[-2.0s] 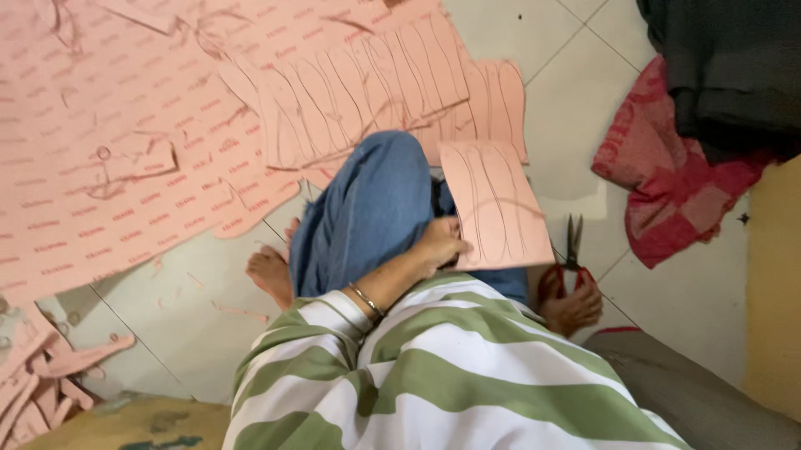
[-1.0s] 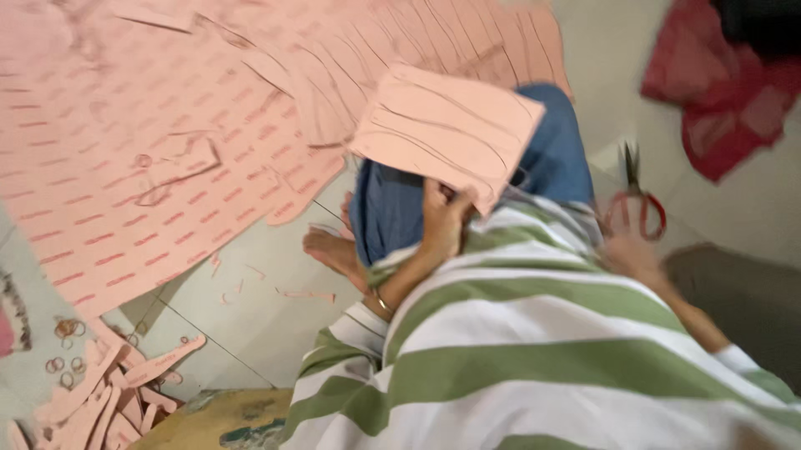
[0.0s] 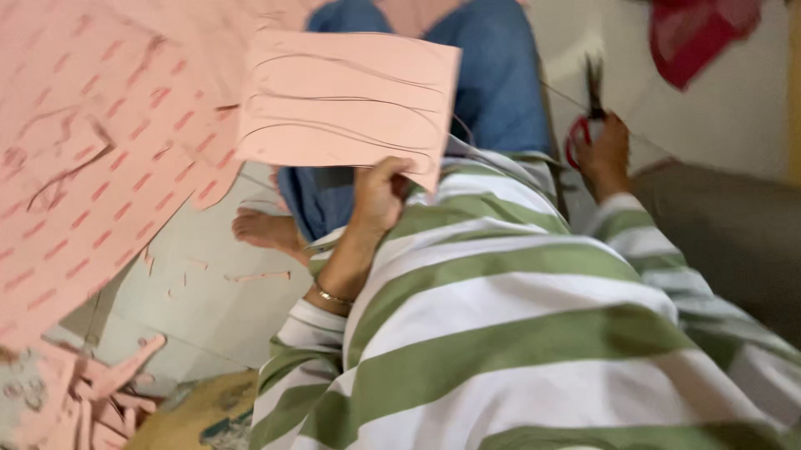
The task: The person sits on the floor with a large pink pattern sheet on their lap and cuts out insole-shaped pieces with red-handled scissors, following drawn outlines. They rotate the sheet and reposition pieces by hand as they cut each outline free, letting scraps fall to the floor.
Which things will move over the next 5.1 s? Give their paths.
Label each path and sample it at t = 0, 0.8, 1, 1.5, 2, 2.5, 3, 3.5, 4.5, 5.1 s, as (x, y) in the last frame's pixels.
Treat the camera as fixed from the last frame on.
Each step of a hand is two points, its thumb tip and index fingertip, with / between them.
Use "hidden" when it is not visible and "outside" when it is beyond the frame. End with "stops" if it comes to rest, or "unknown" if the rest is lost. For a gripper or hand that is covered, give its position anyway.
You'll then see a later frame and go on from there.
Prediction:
red-handled scissors: (595, 116) (588, 160) (621, 151) (610, 93) (557, 143) (559, 94) (547, 109) (542, 137) (543, 141) (524, 158)
pink sheet with several insole outlines: (348, 105) (335, 110) (332, 101) (290, 110) (89, 133) (211, 60) (371, 62) outside (385, 8) (433, 49)
left hand: (408, 160)/(399, 137) (356, 156)/(364, 147) (384, 146)/(394, 140) (400, 133)/(424, 130) (250, 151)/(229, 142) (235, 125)/(222, 101) (294, 147)/(295, 109) (339, 108)/(337, 88) (380, 102)/(325, 57) (420, 118)/(365, 76)
right hand: (571, 127)/(607, 91) (590, 159)/(590, 152) (625, 142)/(607, 145) (615, 159)/(579, 118) (591, 213)/(543, 194) (570, 171)/(542, 113) (555, 170)/(525, 138) (535, 184)/(518, 149) (533, 198)/(520, 136) (529, 226)/(500, 157)

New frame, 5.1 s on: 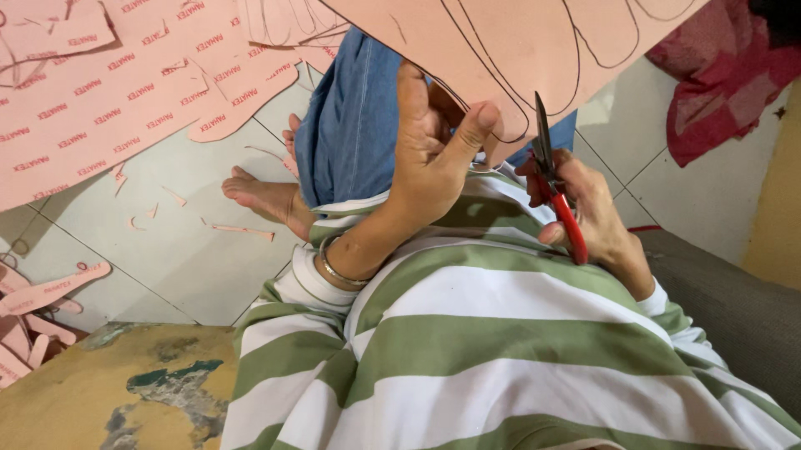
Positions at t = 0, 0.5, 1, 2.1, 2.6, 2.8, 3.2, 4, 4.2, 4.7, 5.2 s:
red-handled scissors: (551, 181) (552, 192) (554, 196) (575, 207) (572, 203) (577, 199) (577, 206) (571, 212) (569, 204) (574, 204) (569, 198)
pink sheet with several insole outlines: (526, 44) (524, 58) (526, 64) (507, 79) (502, 79) (479, 80) (506, 84) (527, 86) (532, 87) (538, 90) (505, 88)
left hand: (489, 107)/(447, 49) (488, 122)/(448, 67) (494, 136)/(462, 95) (504, 163)/(514, 173) (503, 161)/(494, 180) (493, 151)/(489, 178) (508, 169)/(516, 170) (511, 171)/(504, 184) (516, 171)/(494, 198) (523, 175)/(482, 208) (487, 149)/(470, 195)
right hand: (551, 243)/(528, 174) (554, 244)/(559, 204) (544, 238)/(556, 213) (577, 249)/(558, 222) (561, 243)/(572, 225) (592, 244)/(569, 221) (597, 254)/(571, 222) (548, 241)/(554, 235) (548, 248)/(534, 229) (541, 228)/(543, 189) (550, 247)/(532, 203)

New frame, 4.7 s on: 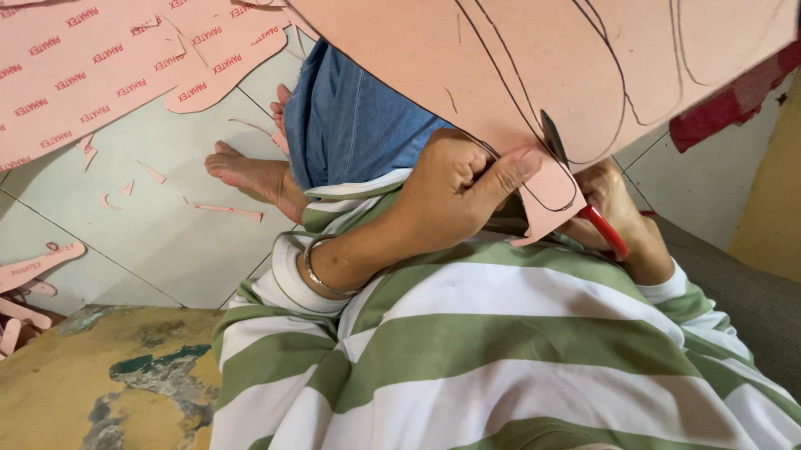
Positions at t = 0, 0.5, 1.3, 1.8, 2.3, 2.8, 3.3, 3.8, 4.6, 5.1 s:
red-handled scissors: (577, 190) (575, 185) (573, 194) (572, 189) (572, 184) (566, 181) (568, 162) (572, 177) (553, 158) (628, 180)
pink sheet with several insole outlines: (557, 69) (522, 66) (521, 67) (532, 66) (526, 60) (529, 64) (519, 66) (539, 76) (515, 52) (390, 18)
left hand: (535, 162)/(488, 195) (500, 134)/(477, 182) (505, 142)/(506, 158) (506, 138)/(496, 167) (505, 137)/(488, 182) (519, 149)/(519, 147) (514, 151)/(518, 171) (495, 136)/(501, 147) (482, 109)/(482, 112) (392, 48)/(383, 59)
right hand: (541, 214)/(545, 174) (553, 236)/(535, 189) (554, 251)/(528, 195) (542, 217)/(535, 157) (540, 235)/(536, 158) (527, 220)/(524, 172) (544, 178)/(536, 142) (541, 183)/(537, 143) (539, 213)/(536, 175) (665, 233)/(585, 184)

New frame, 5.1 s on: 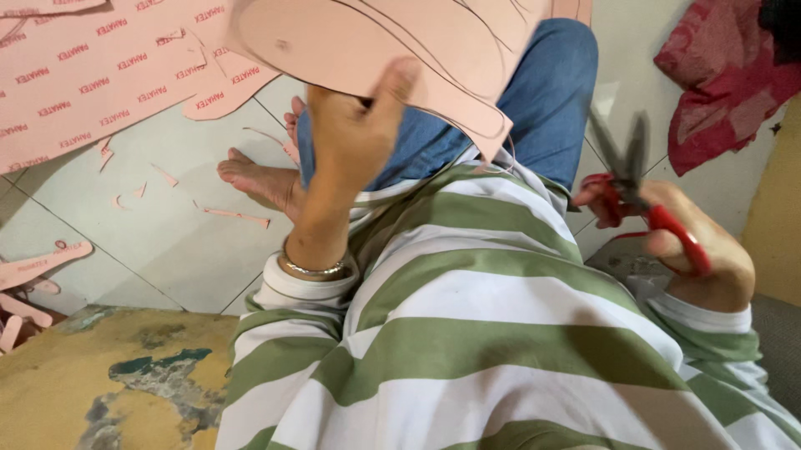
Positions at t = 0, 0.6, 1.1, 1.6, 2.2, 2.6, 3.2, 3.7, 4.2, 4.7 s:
red-handled scissors: (630, 198) (566, 188) (569, 178) (577, 170) (569, 191) (576, 208) (572, 196) (579, 198) (560, 196) (561, 186)
pink sheet with several insole outlines: (407, 37) (509, 70) (519, 68) (551, 92) (546, 102) (552, 106) (452, 47) (528, 66) (556, 73) (588, 73)
left hand: (408, 65)/(398, 75) (477, 105)/(466, 134) (477, 113)/(477, 131) (476, 115)/(476, 130) (494, 175)/(503, 171) (506, 194)/(519, 185) (397, 66)/(412, 80) (479, 73)/(468, 76) (512, 99)/(501, 96) (535, 127)/(524, 136)
right hand: (665, 249)/(587, 201) (596, 211)/(562, 206) (570, 220)/(538, 205) (594, 211)/(576, 182) (551, 239)/(544, 191) (577, 250)/(570, 214) (550, 223)/(532, 185) (615, 241)/(547, 216) (599, 231)/(543, 222) (577, 221)/(539, 205)

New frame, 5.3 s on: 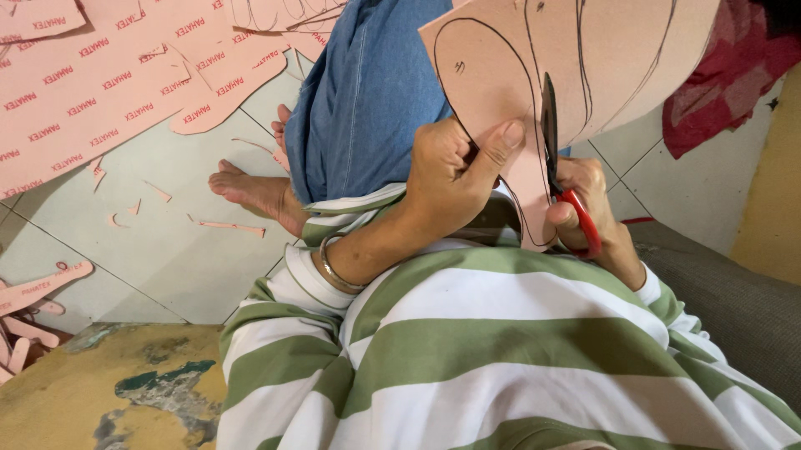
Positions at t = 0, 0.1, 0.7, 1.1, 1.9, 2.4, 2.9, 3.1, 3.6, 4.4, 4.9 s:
red-handled scissors: (554, 185) (553, 184) (546, 187) (547, 183) (552, 169) (545, 168) (541, 162) (543, 148) (542, 147) (547, 139) (553, 138)
pink sheet with several insole outlines: (566, 69) (564, 68) (554, 75) (561, 76) (570, 71) (560, 71) (554, 68) (557, 67) (553, 69) (458, 3) (458, 3)
pink single insole piece: hidden hidden hidden hidden hidden hidden hidden hidden hidden (515, 155) (527, 167)
left hand: (518, 130)/(515, 142) (518, 124)/(517, 132) (512, 113)/(516, 121) (516, 115)/(514, 136) (523, 126)/(508, 164) (499, 83)/(494, 65) (496, 82)/(492, 66) (502, 85)/(498, 77) (505, 92)/(503, 79) (514, 100)/(516, 96) (529, 121)/(527, 124)
right hand: (558, 216)/(551, 192) (553, 218)/(551, 193) (548, 220)/(558, 200) (550, 221)/(556, 198) (548, 207)/(546, 181) (539, 205)/(543, 185) (527, 197)/(548, 180) (545, 190)/(534, 177) (546, 181)/(534, 176) (549, 172)/(545, 178) (581, 167)/(538, 165)

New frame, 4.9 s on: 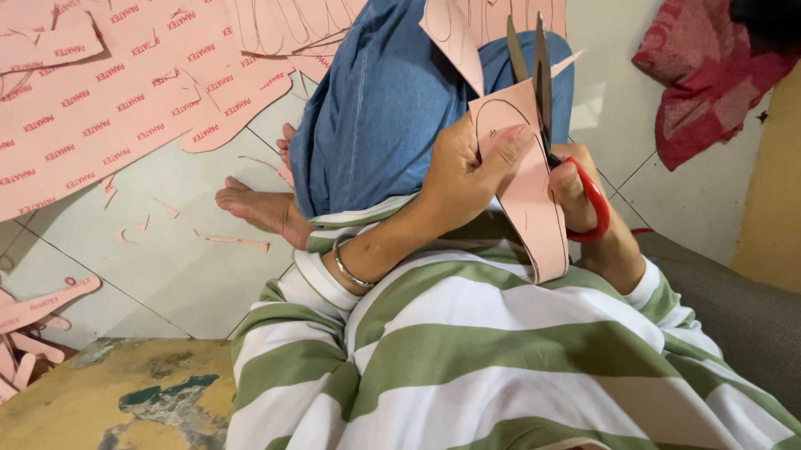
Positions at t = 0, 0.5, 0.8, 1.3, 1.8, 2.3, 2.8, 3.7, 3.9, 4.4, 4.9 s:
red-handled scissors: (548, 151) (589, 133) (573, 147) (572, 163) (572, 170) (579, 172) (580, 174) (584, 172) (586, 177) (595, 179) (609, 176)
pink single insole piece: (523, 179) (491, 82) (536, 113) (545, 128) (547, 133) (549, 146) (547, 154) (550, 168) (548, 171) (551, 177) (553, 186)
left hand: (524, 135)/(522, 137) (497, 58)/(492, 26) (555, 92)/(544, 77) (562, 109)/(556, 85) (564, 112)/(558, 86) (567, 129)/(562, 105) (563, 136)/(559, 106) (568, 122)/(565, 104) (566, 126)/(564, 111) (572, 133)/(572, 110) (576, 147)/(586, 121)
right hand: (575, 178)/(535, 178) (591, 203)/(540, 123) (587, 217)/(538, 134) (594, 222)/(550, 174) (576, 214)/(561, 173) (568, 216)/(553, 170) (574, 221)/(554, 175) (589, 225)/(546, 158) (595, 228)/(546, 159) (611, 233)/(568, 186) (632, 240)/(572, 169)

